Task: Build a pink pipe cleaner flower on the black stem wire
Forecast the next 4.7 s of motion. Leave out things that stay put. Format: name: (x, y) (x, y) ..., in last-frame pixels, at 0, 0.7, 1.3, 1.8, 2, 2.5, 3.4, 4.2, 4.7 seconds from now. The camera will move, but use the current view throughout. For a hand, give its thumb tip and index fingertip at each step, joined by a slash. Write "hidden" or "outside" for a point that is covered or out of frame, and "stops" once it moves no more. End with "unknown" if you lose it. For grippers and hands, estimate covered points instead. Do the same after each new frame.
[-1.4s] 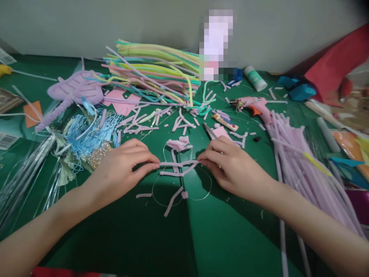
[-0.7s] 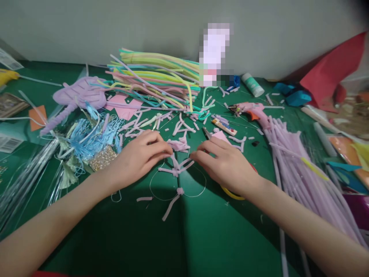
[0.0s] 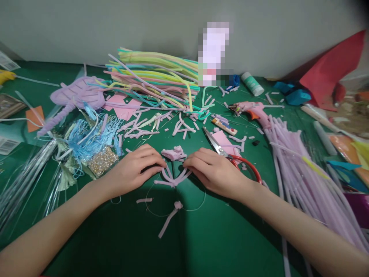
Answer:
pink pipe cleaner flower on black stem wire: (174, 175) (175, 175) (179, 172) (178, 170) (179, 167) (186, 165) (187, 162) (179, 155) (176, 155)
left hand: (161, 168)/(167, 169) (162, 166)/(165, 165) (168, 159)/(168, 152) (161, 150)/(161, 141) (162, 145)/(163, 138) (187, 170)/(165, 137) (186, 175)/(170, 134) (184, 159)/(175, 141) (181, 157)/(179, 154)
right hand: (191, 166)/(184, 169) (196, 167)/(181, 164) (179, 174)/(195, 141) (198, 155)/(192, 161) (198, 164)/(197, 170) (203, 157)/(200, 161) (203, 158)/(201, 158) (210, 140)/(197, 150) (203, 157)/(204, 149)

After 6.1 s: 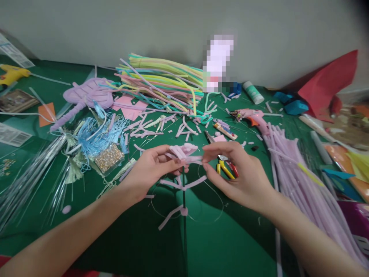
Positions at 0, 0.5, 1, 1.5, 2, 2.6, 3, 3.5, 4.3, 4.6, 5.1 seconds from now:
left hand: (190, 162)/(185, 157) (190, 163)/(187, 158) (190, 164)/(187, 158) (189, 160)/(183, 158) (189, 162)/(184, 159) (191, 163)/(183, 158) (192, 163)/(185, 157) (189, 162)/(184, 157) (190, 161)/(183, 157) (171, 146)/(175, 153) (170, 144)/(172, 144)
right hand: (207, 165)/(205, 150) (195, 159)/(198, 139) (195, 149)/(200, 141) (182, 161)/(186, 159) (185, 160)/(186, 160) (182, 160)/(190, 161) (184, 159)/(189, 162) (190, 155)/(188, 161) (189, 154)/(190, 158) (194, 156)/(194, 161) (188, 153)/(190, 156)

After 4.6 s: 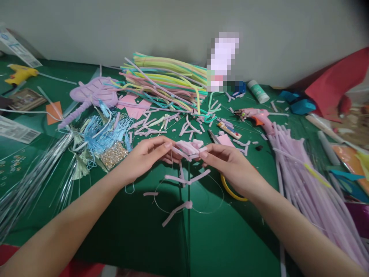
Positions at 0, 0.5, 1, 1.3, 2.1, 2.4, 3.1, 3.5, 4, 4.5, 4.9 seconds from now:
pink pipe cleaner flower on black stem wire: (189, 153) (189, 148) (191, 151) (191, 149) (188, 153) (189, 156) (185, 156) (181, 155) (178, 154) stops
left hand: (176, 144)/(179, 151) (175, 142)/(177, 142) (174, 145)/(173, 150) (181, 148)/(179, 133) (189, 163)/(187, 152) (188, 166)/(185, 140) (189, 160)/(184, 157) (186, 160)/(183, 163) (183, 159)/(180, 162) (182, 155)/(181, 156) (182, 159)/(182, 158)
right hand: (198, 154)/(198, 159) (193, 151)/(194, 154) (197, 153)/(199, 155) (193, 153)/(193, 153) (183, 164)/(183, 154) (185, 164)/(187, 161) (195, 154)/(196, 151) (201, 153)/(199, 146) (197, 161)/(191, 149) (193, 148)/(187, 157) (190, 149)/(187, 158)

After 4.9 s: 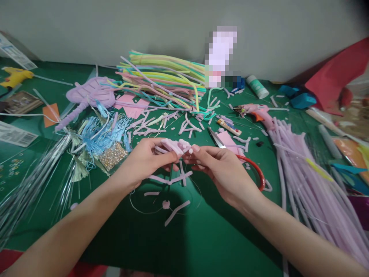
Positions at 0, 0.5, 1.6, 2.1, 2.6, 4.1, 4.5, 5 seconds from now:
pink pipe cleaner flower on black stem wire: (178, 150) (178, 151) (178, 141) (177, 142) (177, 151) (179, 154) (181, 154) (216, 140)
left hand: (181, 158)/(181, 156) (183, 159)/(183, 157) (166, 133)/(160, 146) (163, 154)/(162, 154) (163, 148)/(160, 154) (173, 152)/(165, 158) (163, 139)/(168, 147) (177, 149)/(188, 164)
right hand: (189, 147)/(186, 156) (188, 148)/(186, 152) (171, 142)/(173, 147) (171, 148)/(174, 153) (166, 159)/(169, 158) (167, 162)/(173, 164) (187, 168)/(182, 139) (204, 129)/(204, 133)

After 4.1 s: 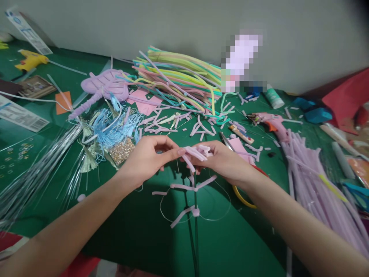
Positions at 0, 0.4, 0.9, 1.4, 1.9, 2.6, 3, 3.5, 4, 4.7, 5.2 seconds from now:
pink pipe cleaner flower on black stem wire: (195, 156) (194, 156) (239, 146) (219, 153) (198, 134) (199, 147) (197, 145) (195, 144) (195, 144) (198, 148) (195, 149)
left hand: (189, 154)/(179, 158) (179, 138)/(181, 147) (195, 150)/(203, 166) (216, 186)/(205, 184) (202, 152)/(199, 158) (187, 141)/(181, 133) (177, 125)/(182, 134) (186, 136)/(178, 128) (193, 141)/(188, 131) (195, 148)/(189, 137) (195, 148)/(189, 130)
right hand: (182, 163)/(187, 166) (201, 171)/(194, 140) (228, 133)/(226, 137) (195, 168)/(170, 142) (218, 126)/(212, 144) (198, 159)/(196, 162) (198, 155)/(194, 161) (194, 159)/(192, 155) (201, 142)/(194, 161) (198, 146)/(196, 162) (198, 150)/(194, 162)

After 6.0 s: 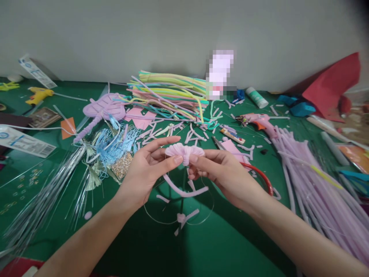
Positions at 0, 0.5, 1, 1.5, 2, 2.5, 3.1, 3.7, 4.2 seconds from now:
pink pipe cleaner flower on black stem wire: (186, 156) (189, 143) (187, 151) (186, 152) (186, 152) (186, 152) (188, 153) (189, 153) (191, 157)
left hand: (183, 158)/(179, 140) (166, 140)/(175, 153) (184, 158)/(185, 160) (185, 160)/(187, 162) (184, 160)/(186, 162) (185, 161)/(186, 162) (186, 162)/(185, 164) (188, 162)/(187, 165) (190, 167)/(192, 168)
right hand: (187, 159)/(188, 169) (200, 138)/(192, 154) (205, 153)/(199, 147) (201, 159)/(194, 154) (198, 164)/(192, 159) (199, 161)/(193, 155) (200, 163)/(193, 159) (197, 157)/(192, 139) (198, 154)/(192, 151)

